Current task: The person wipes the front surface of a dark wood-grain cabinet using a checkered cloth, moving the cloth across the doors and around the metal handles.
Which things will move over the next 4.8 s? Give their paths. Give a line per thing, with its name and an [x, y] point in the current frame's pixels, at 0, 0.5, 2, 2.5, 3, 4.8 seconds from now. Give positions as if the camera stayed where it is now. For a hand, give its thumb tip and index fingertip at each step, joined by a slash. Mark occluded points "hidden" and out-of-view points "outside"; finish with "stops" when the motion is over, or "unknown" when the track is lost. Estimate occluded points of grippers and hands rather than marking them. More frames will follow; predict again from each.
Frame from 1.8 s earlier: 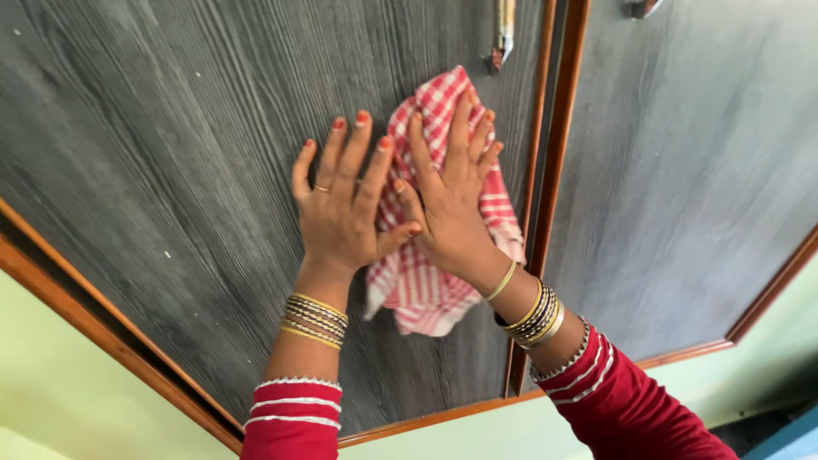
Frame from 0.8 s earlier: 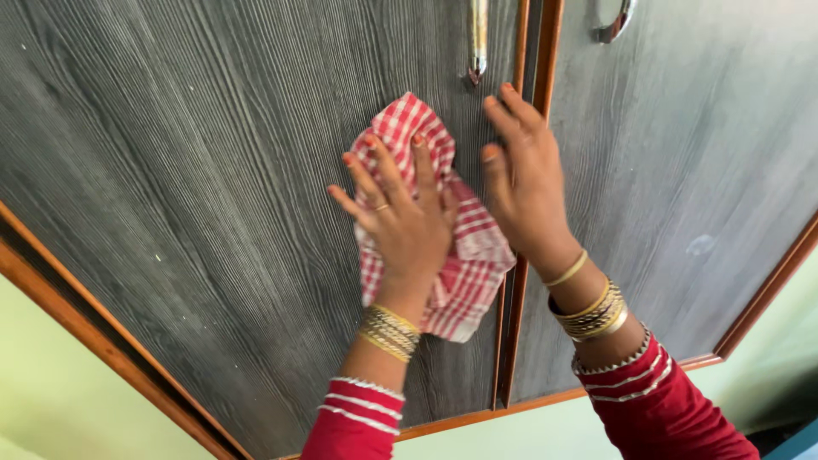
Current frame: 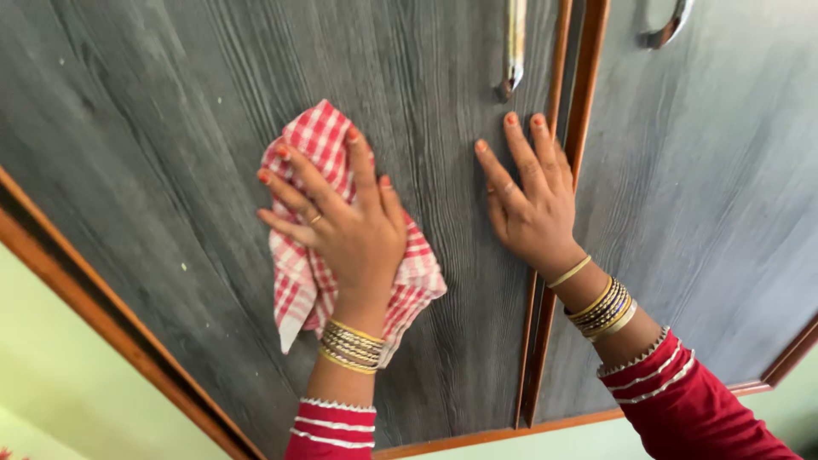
red and white checkered cloth: [348, 236] [256, 221] [381, 120] [385, 142] [380, 116] [210, 60]
left hand: [387, 172]/[345, 130] [252, 162]/[203, 126] [468, 80]/[488, 30] [479, 107]/[493, 67] [465, 74]/[479, 21] outside
right hand: [494, 178]/[480, 143] [494, 180]/[477, 146] [462, 198]/[479, 145] stops

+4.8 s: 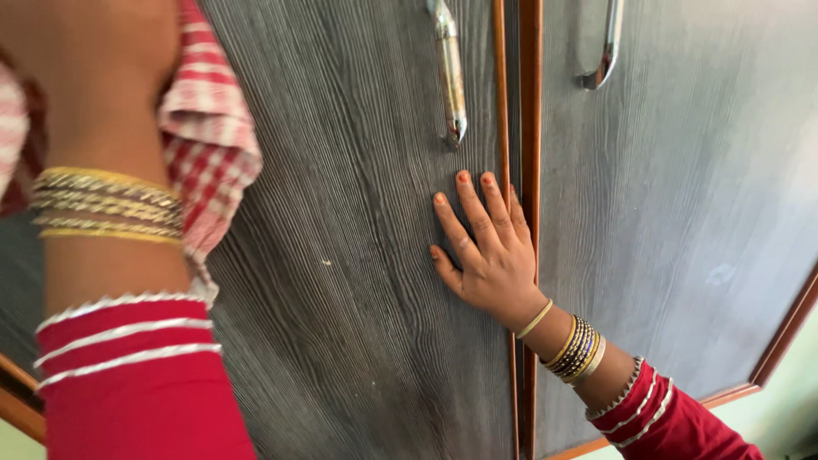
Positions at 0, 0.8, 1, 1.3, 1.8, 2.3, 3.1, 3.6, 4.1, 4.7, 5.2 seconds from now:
red and white checkered cloth: [147, 128] [8, 288] [31, 312] [225, 322] [290, 353] [343, 373] [311, 340] [320, 364] [325, 360] [290, 411] [227, 445]
left hand: outside/[102, 3] outside [23, 261]/outside [275, 270]/[214, 244] [341, 296]/[311, 261] [396, 320]/[383, 286] [347, 290]/[333, 258] [356, 310]/[346, 281] [359, 305]/[344, 275] [318, 357]/[283, 330] [231, 384]/[176, 369]

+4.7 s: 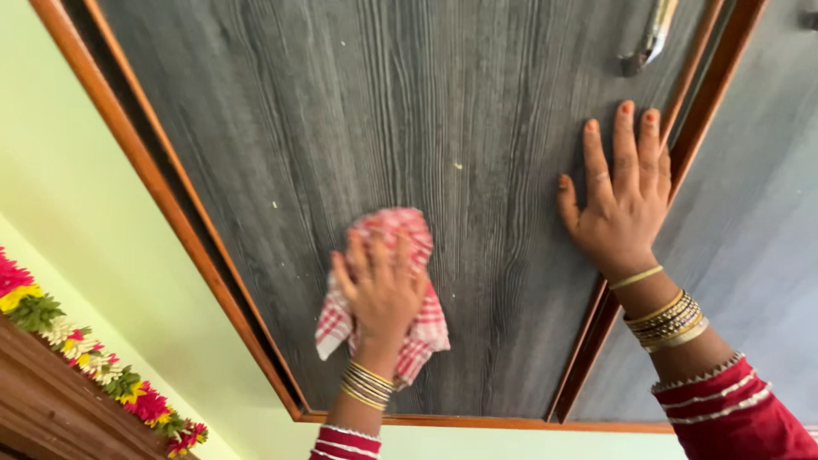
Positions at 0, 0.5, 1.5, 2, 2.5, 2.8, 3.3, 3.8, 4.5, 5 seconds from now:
red and white checkered cloth: [383, 296] [331, 306] [295, 288] [290, 280] [428, 268] [410, 230] [442, 247] [459, 327] [311, 340] [408, 354]
left hand: [414, 260]/[394, 225] [339, 260]/[305, 231] [313, 245]/[286, 210] [309, 238]/[264, 210] [485, 243]/[480, 213] [454, 196]/[443, 152] [498, 218]/[506, 178] [504, 304]/[508, 278] [304, 304]/[267, 285] [443, 332]/[426, 305]
right hand: [566, 173]/[590, 122] [569, 178]/[595, 123] [571, 179]/[597, 124] [573, 177]/[600, 122] [570, 176]/[598, 120] [566, 177]/[591, 124] [568, 177]/[599, 124] [568, 175]/[600, 122] [580, 180]/[612, 122] [582, 181]/[613, 120]

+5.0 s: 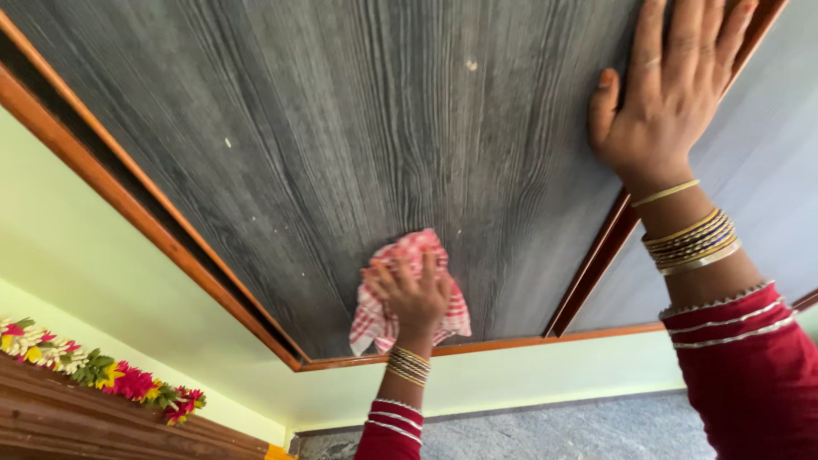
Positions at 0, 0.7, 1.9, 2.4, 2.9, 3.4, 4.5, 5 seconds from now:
red and white checkered cloth: [409, 294] [516, 268] [599, 190] [587, 247] [582, 247] [652, 136] [549, 231] [583, 181]
left hand: [443, 267]/[423, 241] [554, 247]/[536, 214] [481, 221]/[444, 184] [476, 214]/[441, 182] [473, 213]/[443, 182] [474, 216]/[442, 183] [470, 227]/[446, 196] [469, 231]/[444, 201]
right hand: [612, 74]/outside [599, 147]/[613, 92] [573, 171]/[626, 112] [547, 222]/[601, 184] [572, 212]/[598, 176] [665, 83]/[743, 8] [509, 208]/[521, 171] [543, 156]/[562, 103]

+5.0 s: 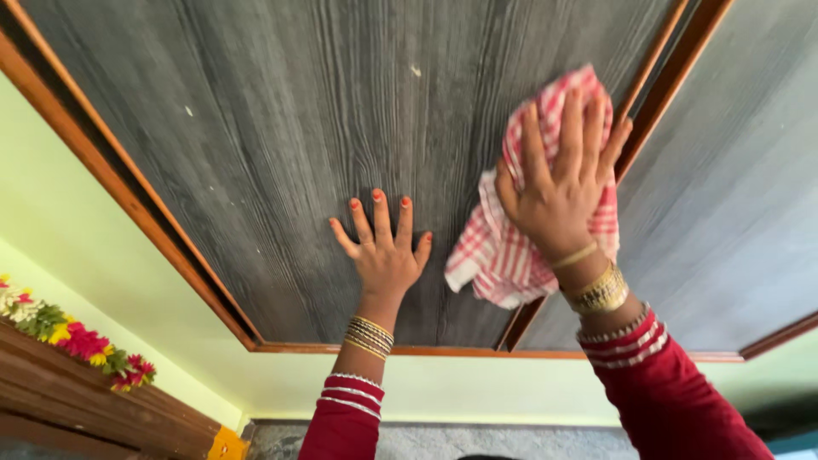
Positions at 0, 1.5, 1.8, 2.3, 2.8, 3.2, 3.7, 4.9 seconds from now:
red and white checkered cloth: [537, 198] [359, 302] [395, 326] [538, 303] [571, 292] [641, 285] [539, 298] [503, 241]
left hand: [429, 232]/[405, 198] [277, 284]/[249, 255] [292, 281]/[248, 258] [397, 274]/[331, 253] [411, 284]/[358, 254] [451, 282]/[399, 246] [451, 284]/[397, 248] [432, 295]/[405, 252]
right hand: [504, 169]/[524, 120] [322, 303]/[311, 277] [368, 328]/[351, 309] [562, 284]/[580, 264] [567, 267]/[601, 246] [682, 248]/[732, 231] [533, 281]/[558, 256] [458, 208]/[484, 174]

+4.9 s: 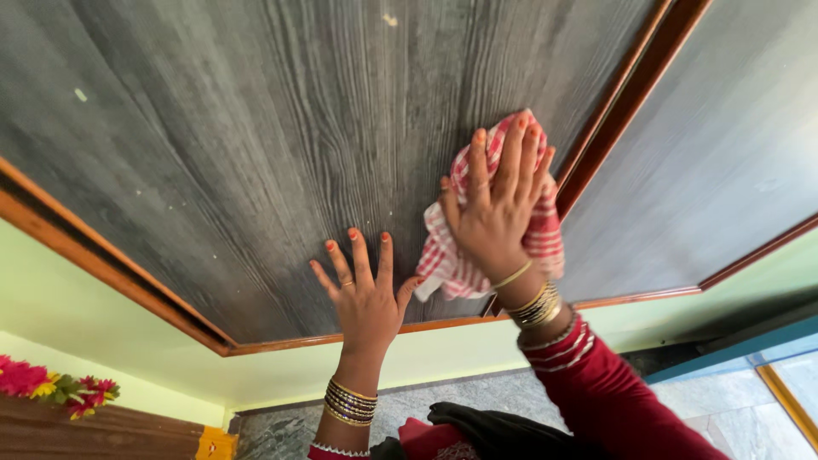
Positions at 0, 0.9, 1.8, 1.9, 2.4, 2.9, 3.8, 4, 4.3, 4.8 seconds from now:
red and white checkered cloth: [493, 215] [450, 268] [422, 284] [441, 285] [416, 233] [460, 226] [375, 265] [363, 309] [384, 277] [369, 295]
left hand: [420, 277]/[386, 235] [370, 215]/[324, 176] [356, 219]/[328, 182] [358, 219]/[328, 182] [350, 221]/[326, 182] [346, 217]/[327, 182] [255, 193]/[227, 149] [253, 201]/[227, 156] [252, 206]/[226, 164] [252, 205]/[225, 162]
right hand: [441, 183]/[469, 144] [417, 245]/[435, 212] [389, 275]/[396, 248] [412, 271]/[427, 242] [396, 202]/[419, 163] [447, 196]/[486, 160] [353, 246]/[363, 215] [336, 304]/[327, 281] [359, 266]/[362, 237] [332, 292]/[325, 263]

